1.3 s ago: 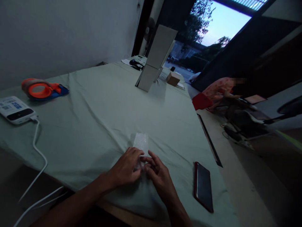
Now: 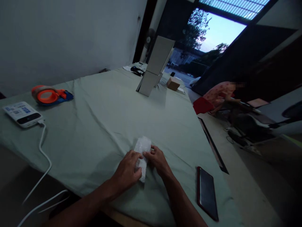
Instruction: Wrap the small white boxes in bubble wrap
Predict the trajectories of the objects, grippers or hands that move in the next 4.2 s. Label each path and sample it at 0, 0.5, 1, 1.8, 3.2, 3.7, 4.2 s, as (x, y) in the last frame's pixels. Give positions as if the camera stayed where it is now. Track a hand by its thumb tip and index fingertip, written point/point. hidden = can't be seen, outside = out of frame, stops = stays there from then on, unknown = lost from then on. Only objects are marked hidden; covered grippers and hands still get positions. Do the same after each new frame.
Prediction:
clear bubble wrap sheet: (143, 156) (143, 165) (143, 164) (142, 166) (143, 161) (142, 163) (142, 163)
left hand: (138, 168)/(144, 160) (136, 166)/(137, 152) (138, 165)/(142, 157) (142, 172)/(141, 148) (142, 162)/(140, 145) (142, 162)/(141, 146) (139, 161)/(140, 145)
right hand: (144, 151)/(145, 146) (148, 167)/(145, 165) (146, 168)/(144, 164) (149, 160)/(148, 162) (145, 164)/(146, 151) (144, 165)/(146, 154) (145, 164)/(145, 154)

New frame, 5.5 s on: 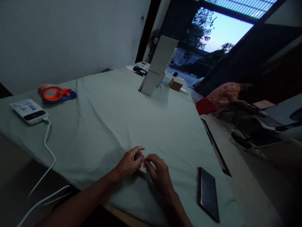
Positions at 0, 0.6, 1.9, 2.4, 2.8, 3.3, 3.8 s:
clear bubble wrap sheet: (142, 164) (140, 162) (142, 165) (143, 153) (146, 154) (147, 152) (149, 153)
small white box with red logo: (143, 166) (142, 164) (143, 166) (145, 153) (149, 155) (148, 154) hidden
left hand: (143, 158)/(146, 149) (137, 158)/(141, 147) (140, 163)/(145, 153) (137, 157)/(141, 145) (143, 153)/(143, 141) (143, 157)/(146, 144) (146, 159)/(144, 142)
right hand: (146, 161)/(144, 164) (145, 169)/(143, 161) (144, 171)/(143, 162) (148, 158)/(148, 150) (157, 153)/(157, 146) (151, 144)/(150, 147) (158, 133)/(157, 138)

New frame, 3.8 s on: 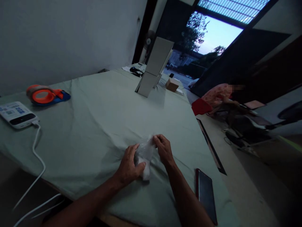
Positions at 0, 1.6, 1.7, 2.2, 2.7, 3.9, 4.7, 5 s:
clear bubble wrap sheet: (145, 156) (147, 156) (146, 156) (150, 159) (148, 168) (144, 168) (144, 160) (141, 161)
small white box with red logo: hidden (144, 167) (144, 167) (144, 167) (144, 167) (170, 164) (178, 171) (178, 171)
left hand: (142, 162)/(141, 145) (140, 135)/(138, 133) (137, 135)/(135, 132) (145, 154)/(150, 144) (125, 153)/(131, 145) (142, 186)/(139, 166) (144, 179)/(142, 158) (147, 192)/(148, 167)
right hand: (154, 135)/(153, 140) (162, 148)/(159, 153) (162, 149)/(159, 153) (155, 156)/(149, 150) (148, 210)/(147, 213) (169, 168)/(170, 157) (149, 163)/(146, 156) (152, 164)/(148, 155)

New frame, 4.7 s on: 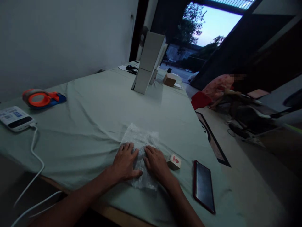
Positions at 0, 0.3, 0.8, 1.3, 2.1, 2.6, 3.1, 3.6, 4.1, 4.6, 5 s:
clear bubble wrap sheet: (141, 154) (138, 156) (139, 156) (140, 154) (137, 156) (136, 156) (139, 155) (137, 149) (140, 145) (137, 147) (139, 147)
small white box with red logo: (174, 163) (174, 163) (175, 158) (143, 153) (140, 156) (139, 156) (139, 157) (141, 157) (141, 157) (139, 161) (139, 161)
left hand: (141, 173)/(138, 152) (144, 184)/(145, 161) (143, 186)/(144, 162) (135, 174)/(137, 163) (129, 172)/(133, 155) (122, 181)/(130, 177) (126, 173)/(131, 172) (133, 156)/(134, 157) (137, 153)/(137, 153) (137, 155)/(137, 154) (135, 158)/(134, 156)
right hand: (146, 157)/(143, 150) (148, 158)/(145, 150) (172, 161)/(175, 151) (141, 157)/(143, 146) (140, 162)/(139, 152) (143, 165)/(142, 149) (144, 164)/(141, 152) (150, 160)/(146, 148) (147, 156)/(149, 158) (145, 160)/(148, 162) (144, 160)/(147, 163)

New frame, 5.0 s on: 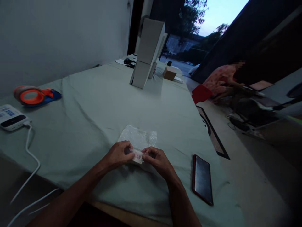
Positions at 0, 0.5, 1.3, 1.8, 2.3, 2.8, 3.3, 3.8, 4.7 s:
clear bubble wrap sheet: (137, 143) (136, 145) (134, 146) (132, 145) (136, 145) (142, 150) (147, 153) (140, 146) (142, 149)
left hand: (133, 154)/(132, 152) (135, 152)/(136, 153) (126, 151)/(129, 143) (120, 148)/(119, 141) (127, 150)/(126, 152) (131, 158)/(140, 161) (137, 162)/(141, 165) (137, 164)/(144, 163) (138, 165)/(144, 164)
right hand: (143, 156)/(146, 158) (143, 155)/(145, 158) (137, 163)/(135, 160) (137, 163)/(134, 160) (137, 163)/(133, 160) (149, 168)/(145, 165) (153, 164)/(159, 153) (147, 157)/(149, 145) (147, 155)/(150, 147)

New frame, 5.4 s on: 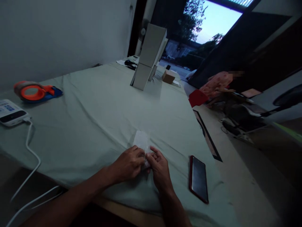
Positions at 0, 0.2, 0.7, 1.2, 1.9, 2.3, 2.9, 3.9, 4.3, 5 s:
clear bubble wrap sheet: (143, 148) (141, 148) (141, 147) (141, 148) (140, 146) (141, 146) (144, 152) (139, 157) (140, 154) (140, 154)
left hand: (139, 164)/(143, 165) (138, 165)/(144, 166) (137, 161)/(141, 160) (138, 159)/(140, 159) (140, 161)/(145, 157) (139, 160)/(145, 157) (137, 159)/(141, 152) (137, 160)/(140, 143) (139, 155)/(139, 138) (140, 156)/(139, 137)
right hand: (147, 152)/(149, 147) (148, 154)/(149, 147) (142, 162)/(144, 145) (149, 159)/(150, 143) (150, 150)/(149, 140) (145, 143)/(146, 140) (144, 149)/(145, 149) (144, 154)/(142, 159) (141, 155)/(142, 149) (144, 145)/(142, 148)

